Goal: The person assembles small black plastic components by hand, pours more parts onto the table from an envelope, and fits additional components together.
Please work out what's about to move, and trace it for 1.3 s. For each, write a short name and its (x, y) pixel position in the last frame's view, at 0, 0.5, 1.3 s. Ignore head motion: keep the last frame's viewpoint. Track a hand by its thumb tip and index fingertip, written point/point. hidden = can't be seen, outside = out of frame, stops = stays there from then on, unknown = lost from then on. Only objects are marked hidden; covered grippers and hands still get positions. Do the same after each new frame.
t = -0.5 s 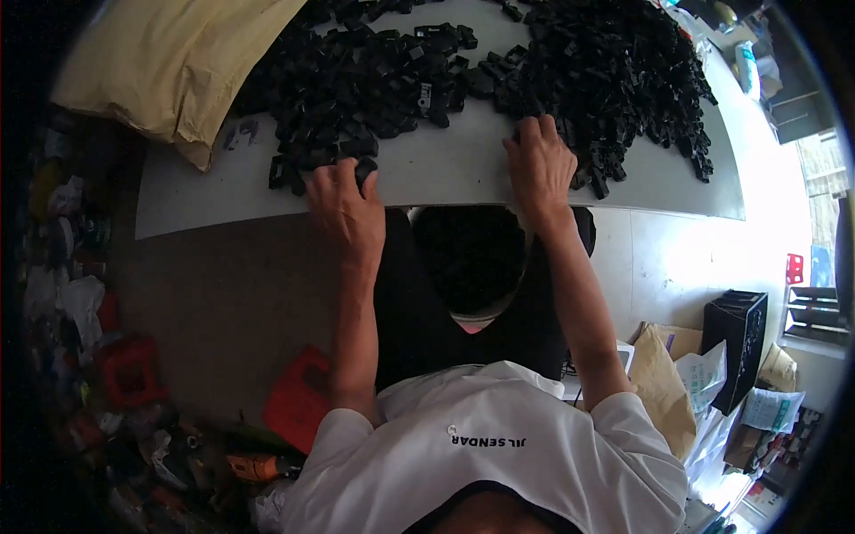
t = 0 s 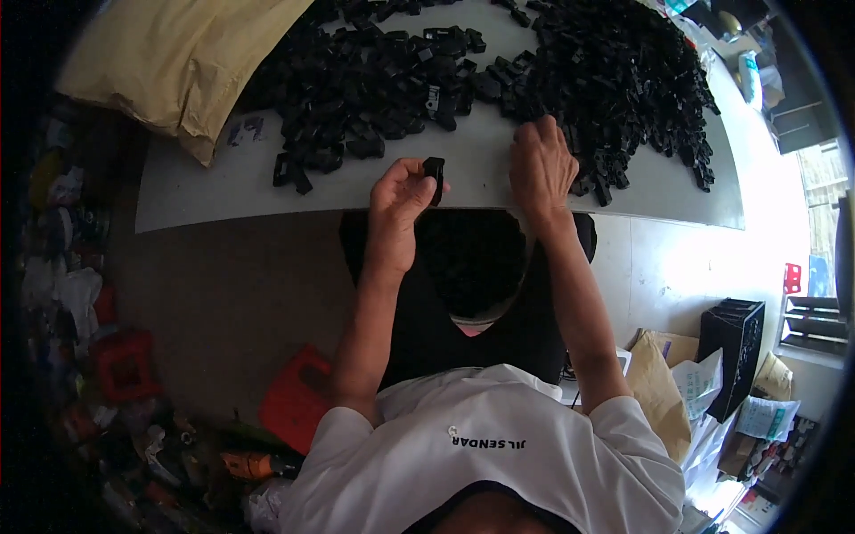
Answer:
black plastic buckle housing: (433, 179) (456, 183) (471, 202)
flat black plastic insert: hidden (510, 149) (481, 205)
left hand: (430, 179)/(431, 171) (440, 173)/(455, 168) (468, 190)/(479, 187)
right hand: (523, 148)/(530, 135) (515, 161)/(526, 148) (478, 220)/(486, 207)

